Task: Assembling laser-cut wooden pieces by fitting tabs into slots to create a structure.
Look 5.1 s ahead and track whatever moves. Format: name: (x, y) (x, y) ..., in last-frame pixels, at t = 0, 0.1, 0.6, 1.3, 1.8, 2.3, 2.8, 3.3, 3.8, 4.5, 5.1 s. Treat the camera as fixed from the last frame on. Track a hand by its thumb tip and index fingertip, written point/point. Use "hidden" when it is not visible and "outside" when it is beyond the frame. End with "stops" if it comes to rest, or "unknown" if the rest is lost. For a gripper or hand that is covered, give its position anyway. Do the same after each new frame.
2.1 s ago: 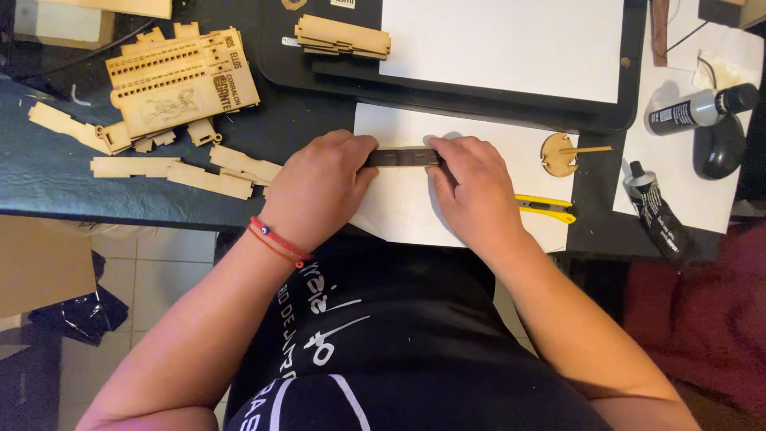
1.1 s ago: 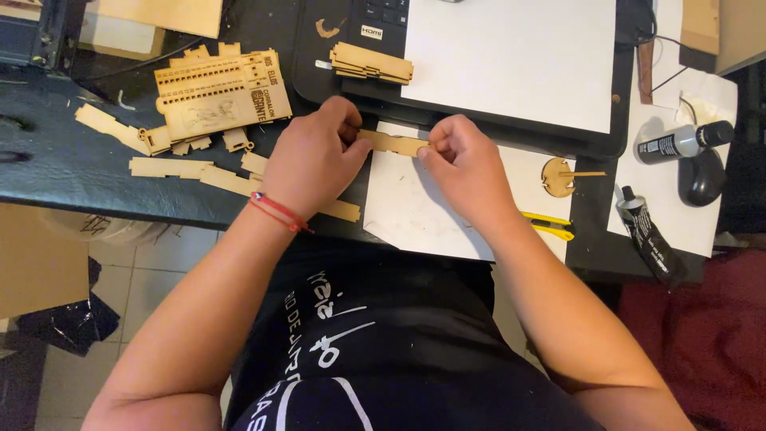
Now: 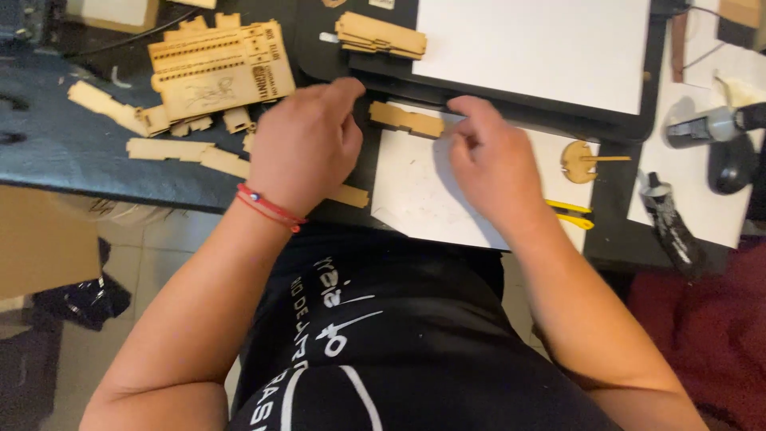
wooden strip with curved notch: (250, 142) (250, 142) (292, 165) (433, 170) (476, 172) (477, 188) (475, 155) (478, 153) (483, 159) (435, 112) (408, 118)
left hand: (340, 120)/(353, 93) (301, 113)/(317, 88) (275, 168)/(269, 166) (406, 171)/(411, 159) (436, 169)/(440, 158) (448, 179)/(452, 176) (430, 156)/(449, 127) (437, 171)/(450, 123) (431, 168)/(446, 125) (387, 105)/(403, 83) (283, 167)/(290, 140)
right hand: (461, 140)/(453, 106) (474, 146)/(468, 110) (455, 198)/(447, 181) (436, 180)/(432, 153) (497, 185)/(513, 178) (496, 200)/(510, 197) (526, 154)/(525, 142) (516, 176)/(526, 143) (512, 190)/(528, 150) (464, 144)/(461, 118) (441, 139)/(434, 115)

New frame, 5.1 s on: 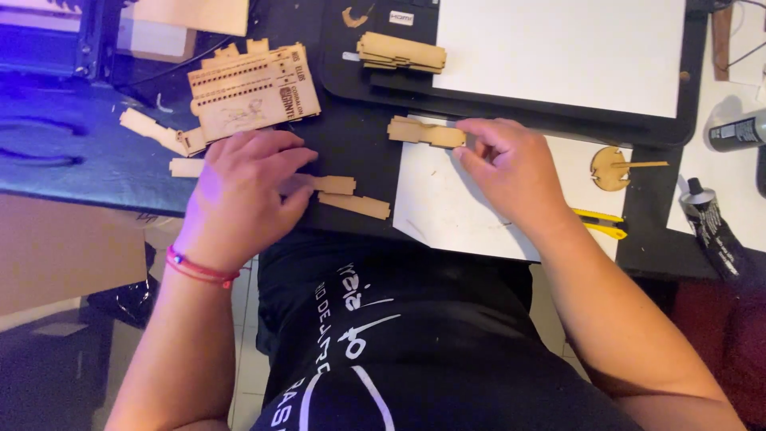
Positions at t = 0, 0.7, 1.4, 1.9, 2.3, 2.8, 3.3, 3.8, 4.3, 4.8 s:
wooden strip with curved notch: (321, 184) (328, 183) (397, 168) (438, 168) (439, 127) (425, 134) stops
slotted wooden strip: (354, 205) (354, 205) (354, 205) (354, 205) (354, 205) (373, 197) (371, 187) (435, 182) (426, 204) (415, 167)
left hand: (305, 183)/(312, 157) (321, 187)/(325, 175) (366, 176)/(364, 140) (382, 165)/(381, 155) (386, 116)/(391, 124) (341, 189)/(354, 161) (342, 185)/(344, 167) (392, 197)/(391, 175) (447, 223)/(438, 212) (408, 171)/(412, 196)
right hand: (459, 151)/(452, 128) (432, 180)/(423, 150) (432, 184)/(430, 150) (467, 175)/(472, 151) (471, 142)/(479, 120) (458, 152)/(455, 127) (458, 159)/(461, 125) (464, 195)/(464, 156) (449, 194)/(445, 169) (435, 195)/(442, 163)

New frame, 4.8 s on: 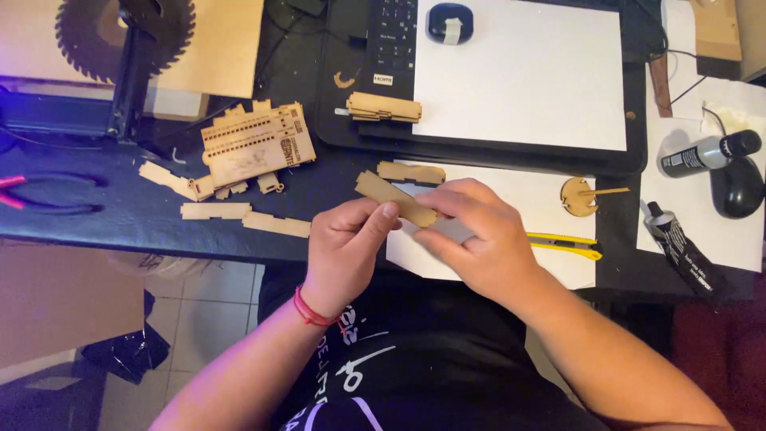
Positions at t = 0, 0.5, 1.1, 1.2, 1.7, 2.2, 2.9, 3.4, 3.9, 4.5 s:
slotted wooden strip: (396, 199) (392, 104) (373, 101) (374, 100) hidden hidden hidden hidden hidden hidden
thick stack of slotted wooden strips: (384, 109) (384, 109) (375, 109) (376, 108) (383, 179) (389, 221) (389, 223) (391, 222) (384, 123) (383, 87)
left hand: (394, 205)/(399, 226) (330, 189)/(328, 165) (359, 97)/(353, 63) (364, 101)/(358, 66) (355, 188)/(362, 156) (361, 232)/(370, 204) (351, 236)/(351, 192) (363, 237)/(366, 206) (353, 120)/(349, 92) (358, 81)/(345, 70)
right hand: (419, 224)/(422, 196) (414, 121)/(405, 97) (399, 118)/(390, 100) (397, 117)/(390, 100) (403, 193)/(396, 160) (406, 239)/(400, 207) (413, 239)/(402, 212) (412, 237)/(401, 212) (416, 129)/(410, 117) (410, 90)/(406, 80)

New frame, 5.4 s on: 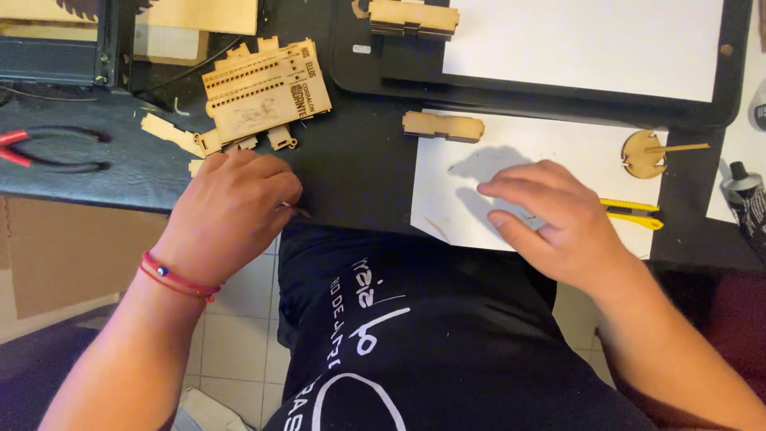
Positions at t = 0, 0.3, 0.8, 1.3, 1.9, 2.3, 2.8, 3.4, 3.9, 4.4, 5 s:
slotted wooden strip: (293, 210) (341, 205) (402, 177) (447, 157) (410, 152) outside (418, 9) (410, 9) (410, 9) (410, 9) hidden
slotted wooden strip: (196, 168) (196, 168) (196, 168) (196, 168) (196, 168) (196, 168) (213, 170) (248, 191) (382, 166) (424, 48) (419, 8)
left hand: (299, 212)/(284, 207) (349, 212)/(337, 198) (390, 155)/(367, 147) (380, 160)/(387, 162) (374, 166)/(368, 144) (277, 203)/(278, 188) (193, 191)/(190, 161) (225, 211)/(225, 210) (350, 186)/(344, 182) (246, 154)/(247, 130) (150, 160)/(155, 118)
right hand: (492, 212)/(483, 189) (474, 227)/(466, 205) (434, 218)/(454, 163) (481, 174)/(495, 143) (450, 154)/(450, 128) (470, 24)/outside (453, 23)/outside (435, 133)/(430, 107) (431, 172)/(424, 138) (464, 68)/(464, 34) (470, 25)/outside

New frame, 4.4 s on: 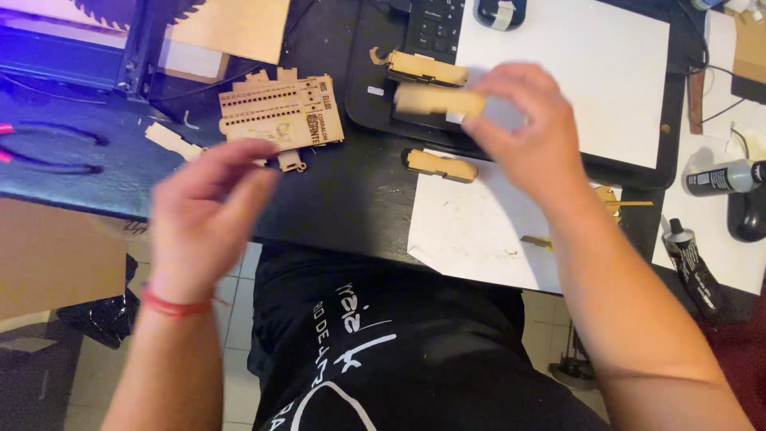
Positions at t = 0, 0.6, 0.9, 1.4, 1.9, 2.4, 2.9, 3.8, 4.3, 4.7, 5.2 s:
slotted wooden strip: (439, 101) (433, 66) stops
wooden strip with curved notch: (172, 141) (186, 151) (180, 171) (247, 171) (440, 170) (446, 185) (460, 154) (446, 161) stops
stack of engraved wooden panels: (281, 114) (281, 114) (281, 114) (281, 114) (281, 114) (281, 114) (281, 114) (295, 111) (299, 127) (298, 96) (347, 190)
left hand: (269, 175)/(273, 153) (155, 170)/(167, 130) (160, 171)/(172, 158) (248, 200)/(221, 142) (432, 184)/(410, 178) (431, 201)/(401, 159) (366, 145)/(373, 132) (296, 162)/(288, 80) (298, 172)/(307, 92) (303, 155)/(304, 52) (361, 239)/(327, 135)
right hand: (468, 121)/(471, 93) (471, 86)/(474, 50) (504, 111)/(503, 86) (470, 224)/(463, 218) (460, 216)/(476, 176) (485, 209)/(493, 171) (492, 168)/(490, 145) (486, 195)/(484, 171) (498, 231)/(496, 207) (488, 246)/(487, 220) (436, 268)/(432, 228)

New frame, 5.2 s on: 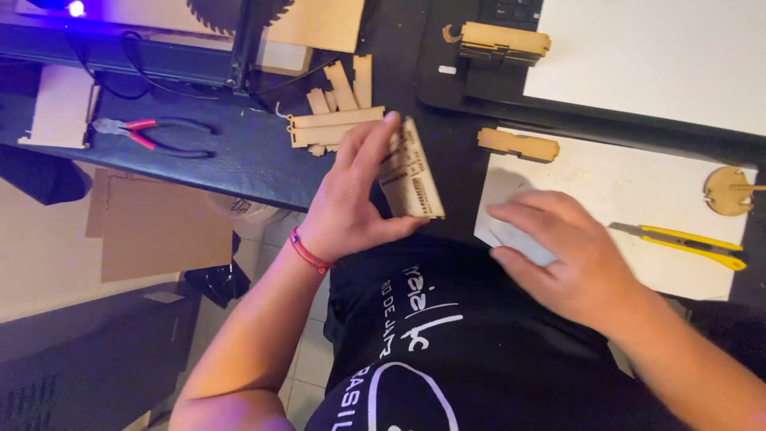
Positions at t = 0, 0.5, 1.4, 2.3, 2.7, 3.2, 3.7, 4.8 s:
stack of engraved wooden panels: (409, 171) (382, 180) (383, 181) (396, 182) (480, 195) (498, 232) (541, 246) (536, 259)
long tabbed wooden strip: (329, 135) (329, 135) (329, 135) (329, 135) (329, 135) (344, 130) (355, 127) (355, 127)
long wooden strip with ring end: (337, 119) (337, 119) (337, 119) (337, 119) (337, 119) (340, 106) (346, 101) (346, 101)
left hand: (422, 220)/(391, 118) (408, 221)/(363, 137) (397, 230)/(365, 132) (423, 224)/(373, 140) (447, 241)/(411, 152) (313, 151)/(317, 117) (349, 159)/(340, 122) (360, 158)/(335, 110)
right hand: (498, 252)/(496, 211) (407, 254)/(398, 210) (400, 228)/(404, 161) (395, 224)/(395, 170) (466, 224)/(467, 187) (513, 241)/(496, 196) (517, 216)/(497, 220) (525, 242)/(501, 221)

